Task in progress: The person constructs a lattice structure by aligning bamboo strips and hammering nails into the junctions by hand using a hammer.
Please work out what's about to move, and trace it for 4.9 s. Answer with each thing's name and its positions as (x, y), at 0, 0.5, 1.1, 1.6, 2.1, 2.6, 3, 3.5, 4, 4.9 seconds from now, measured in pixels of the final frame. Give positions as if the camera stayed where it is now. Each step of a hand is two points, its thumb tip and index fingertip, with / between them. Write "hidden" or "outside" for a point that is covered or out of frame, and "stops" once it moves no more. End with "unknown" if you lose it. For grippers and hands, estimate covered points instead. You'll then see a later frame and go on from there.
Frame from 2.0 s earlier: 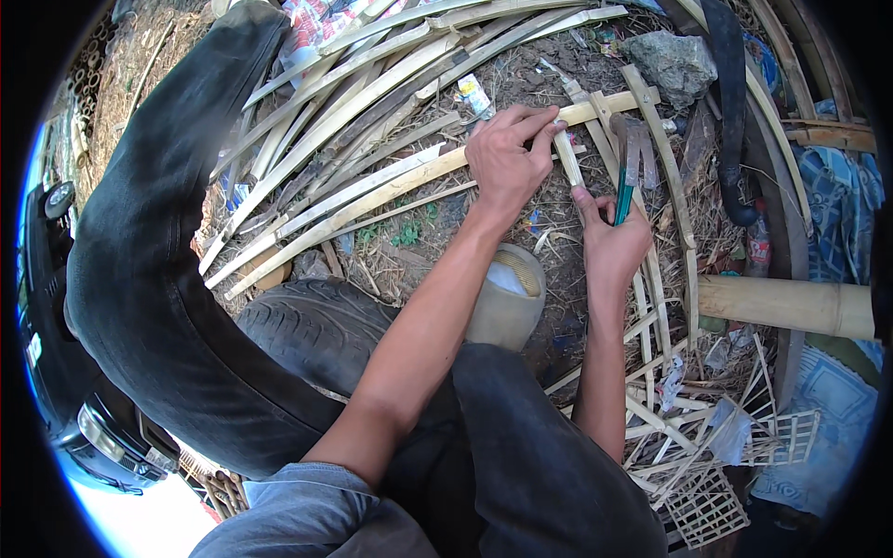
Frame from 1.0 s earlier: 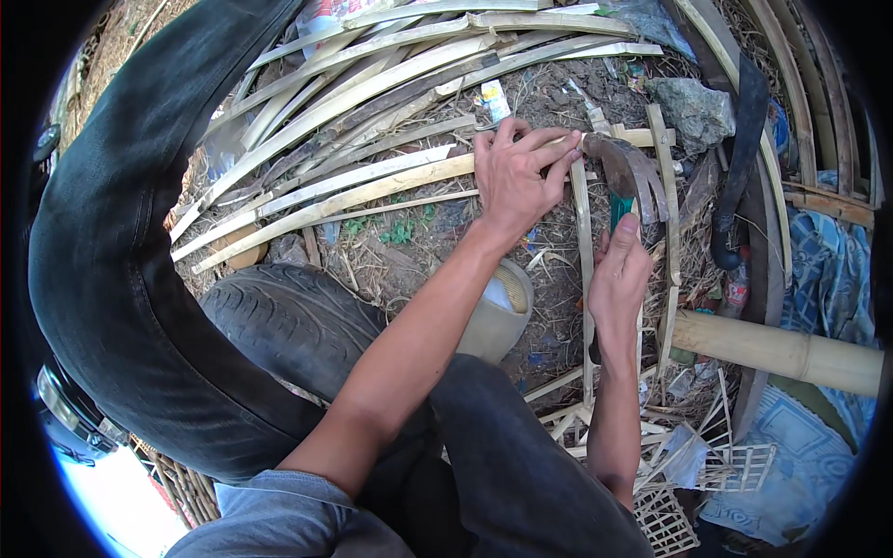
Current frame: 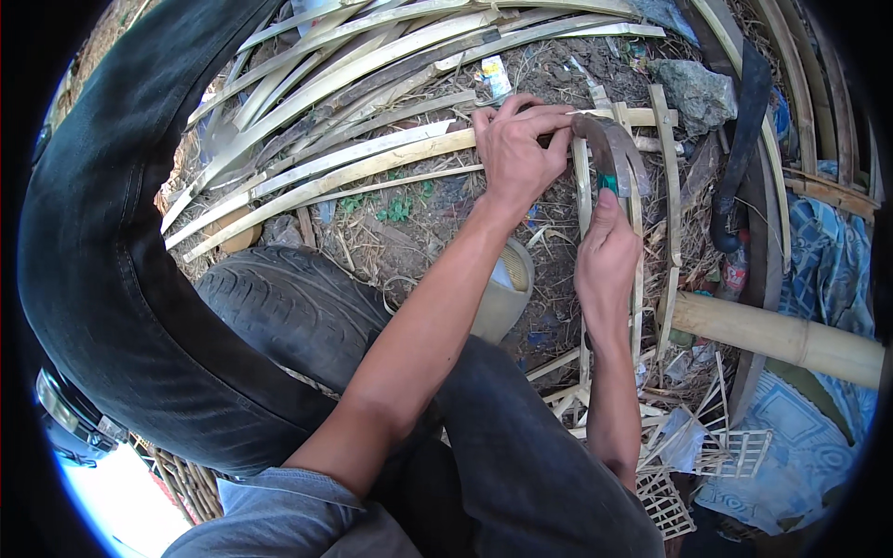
claw hammer with green and black handle: (608, 195) (620, 216) (672, 247) (575, 319) (533, 279) stops
short pale bamboo strip: (583, 223) (591, 227) (611, 236) (612, 236) (611, 231) (628, 231) (628, 234) (627, 236) (617, 237) (613, 232)
long wide bamboo strip: (412, 152) (411, 157) (429, 151) (429, 152) (421, 154) (426, 156) (429, 157) (437, 157) (423, 157) (408, 159)
long thin bamboo strip: (405, 180) (405, 180) (405, 180) (405, 180) (405, 180) (405, 180) (405, 180) (405, 180) (405, 180) (368, 207)
short greyish bamboo strip: (647, 185) (647, 185) (647, 185) (647, 185) (647, 185) (633, 189) (613, 211) (623, 223) (609, 209) (609, 209)
right hand: (617, 201)/(598, 236) (596, 193)/(599, 225) (642, 221)/(657, 232) (543, 293)/(554, 304) (535, 226)/(569, 206) (546, 167)/(620, 162) (572, 177)/(589, 171) (569, 187)/(585, 175) (566, 250)/(583, 226) (468, 218)/(479, 199)

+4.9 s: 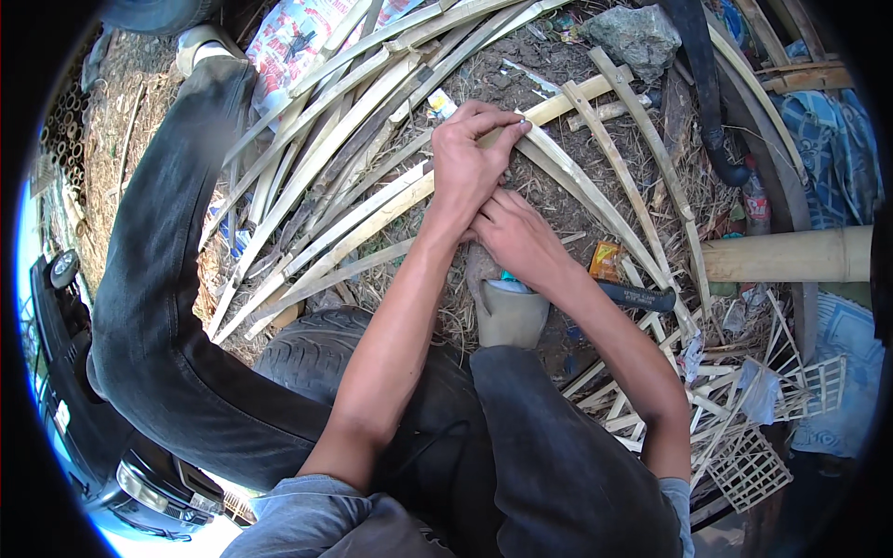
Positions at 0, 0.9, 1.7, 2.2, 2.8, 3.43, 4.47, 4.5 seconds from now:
claw hammer with green and black handle: (551, 282) (594, 280) (625, 247) (648, 234) (583, 212) (590, 218) (565, 210) (573, 214)
short pale bamboo strip: (604, 208) (599, 214) (580, 219) (584, 218) (576, 215) (580, 213) (588, 213) (590, 218)
right hand: (466, 240)/(472, 220) (586, 301)/(608, 302) (592, 247)/(606, 249) (629, 236)/(636, 265) (594, 211)/(586, 261) (608, 220)/(590, 265) (586, 234)/(576, 259) (587, 235)/(576, 260)

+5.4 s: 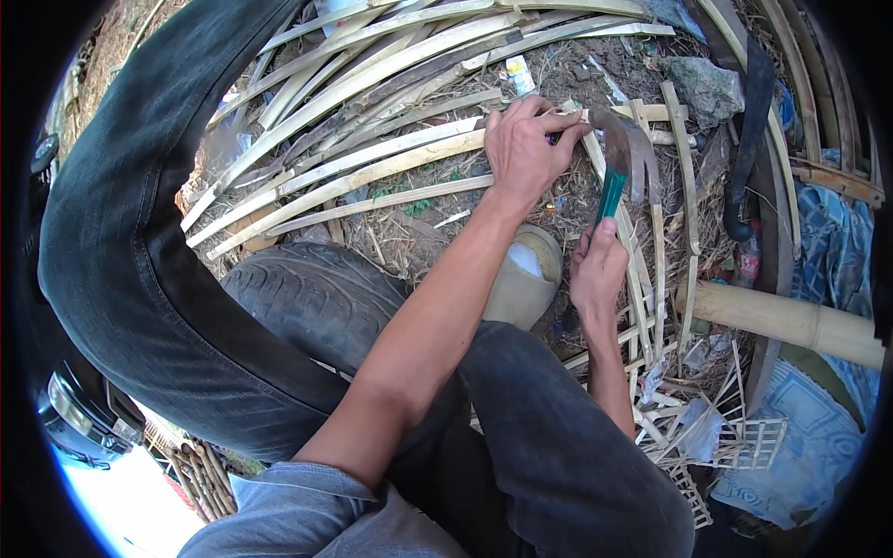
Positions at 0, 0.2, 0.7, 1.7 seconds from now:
claw hammer with green and black handle: (607, 212) (618, 200) (624, 215) (639, 177)
long wide bamboo strip: (423, 155) (423, 152) (428, 153) (441, 148)
right hand: (604, 219)/(584, 252) (620, 207)/(592, 240) (632, 220)/(597, 248) (594, 164)/(613, 183)

